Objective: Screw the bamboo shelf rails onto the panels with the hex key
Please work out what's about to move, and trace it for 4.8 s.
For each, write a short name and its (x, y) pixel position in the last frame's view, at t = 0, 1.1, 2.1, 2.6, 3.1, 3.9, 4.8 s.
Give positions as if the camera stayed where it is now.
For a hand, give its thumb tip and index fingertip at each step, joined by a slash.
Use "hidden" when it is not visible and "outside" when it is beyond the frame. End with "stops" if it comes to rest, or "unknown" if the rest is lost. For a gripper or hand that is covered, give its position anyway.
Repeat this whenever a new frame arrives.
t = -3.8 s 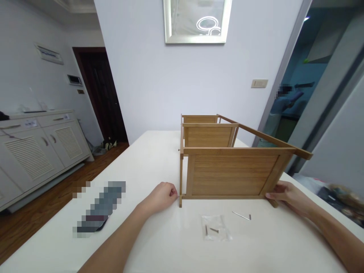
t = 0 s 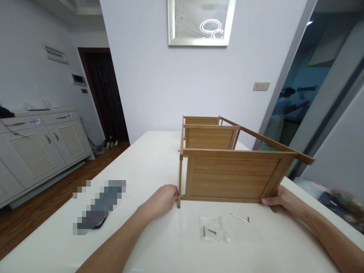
bamboo shelf rack: hidden (228, 162) (227, 162) (227, 162) (226, 162) (214, 160) (196, 155)
small metal screw: (177, 196) (177, 197) (177, 196) (178, 196) (177, 196) (171, 191) hidden
left hand: (175, 195)/(177, 200) (173, 196)/(175, 200) (174, 197)/(178, 194) (173, 195)/(178, 199) (172, 196)/(176, 199) (167, 189)/(169, 193) (160, 180)/(158, 182)

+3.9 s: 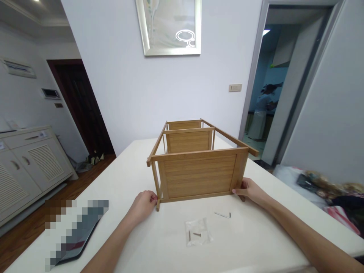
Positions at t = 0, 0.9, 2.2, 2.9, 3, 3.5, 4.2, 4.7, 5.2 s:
bamboo shelf rack: (196, 162) (180, 159) (179, 159) (179, 159) (179, 159) (175, 163) (170, 163) stops
small metal screw: (197, 234) (196, 235) (227, 192) stops
left hand: (152, 199)/(155, 203) (145, 191)/(143, 193) (219, 196)/(219, 190) (217, 195)/(219, 196) (217, 195)/(218, 196) (213, 196)/(219, 194) (212, 196)/(219, 192) (211, 196)/(218, 192) (211, 196)/(218, 189)
right hand: (230, 190)/(233, 188) (199, 234)/(195, 235) (229, 194)/(226, 187) (228, 193)/(227, 186) (228, 193)/(227, 187) (230, 196)/(227, 188) (230, 196)/(226, 192) (230, 195)/(226, 195) (228, 193)/(225, 197)

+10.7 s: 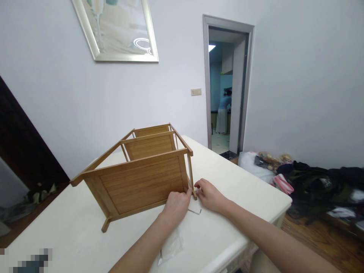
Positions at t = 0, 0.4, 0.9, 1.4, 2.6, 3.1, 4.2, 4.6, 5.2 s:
bamboo shelf rack: (143, 174) (144, 174) (147, 172) (150, 168) (150, 167) (147, 170) (139, 174) (144, 174) (143, 173)
left hand: (184, 197)/(190, 189) (184, 198)/(190, 189) (185, 197)/(190, 189) (187, 196)/(188, 189) (187, 196)/(188, 188) (186, 197)/(190, 187) (183, 191)/(190, 186) (181, 182)/(186, 178) (203, 149)/(193, 147)
right hand: (199, 191)/(195, 189) (199, 190)/(195, 190) (199, 190)/(195, 192) (195, 188)/(194, 192) (194, 187)/(195, 193) (198, 189)/(195, 192) (201, 186)/(197, 186) (199, 204)/(195, 203) (205, 209)/(197, 212)

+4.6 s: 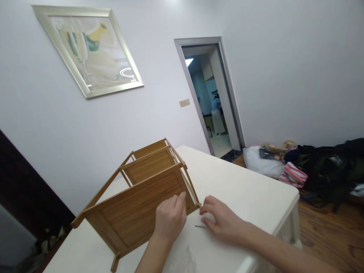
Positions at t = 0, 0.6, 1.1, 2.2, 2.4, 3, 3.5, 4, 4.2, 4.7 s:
bamboo shelf rack: (143, 199) (142, 198) (144, 196) (168, 176) (165, 176) (165, 177) (165, 177) (165, 177) (172, 180) (173, 182)
metal hex key: (201, 226) (201, 227) (201, 217) (201, 217) (194, 214) (187, 203) (188, 204) (191, 212) (196, 221) (189, 243)
clear plastic screw bag: (185, 263) (185, 263) (185, 263) (185, 263) (185, 263) outside outside stops
left hand: (181, 199)/(186, 193) (195, 160)/(186, 160) (187, 164)/(191, 166) (143, 192)/(150, 186) (129, 203)/(129, 189) outside (112, 270)/(95, 269) (162, 263)/(151, 242) (163, 271)/(159, 248) outside
right hand: (205, 217)/(201, 217) (212, 221)/(206, 226) (213, 218)/(209, 223) (211, 219)/(209, 221) (199, 210)/(195, 211) (191, 203)/(186, 199) (190, 202)/(186, 198) (195, 209)/(190, 208) (201, 218)/(193, 209) (193, 240)/(197, 247)

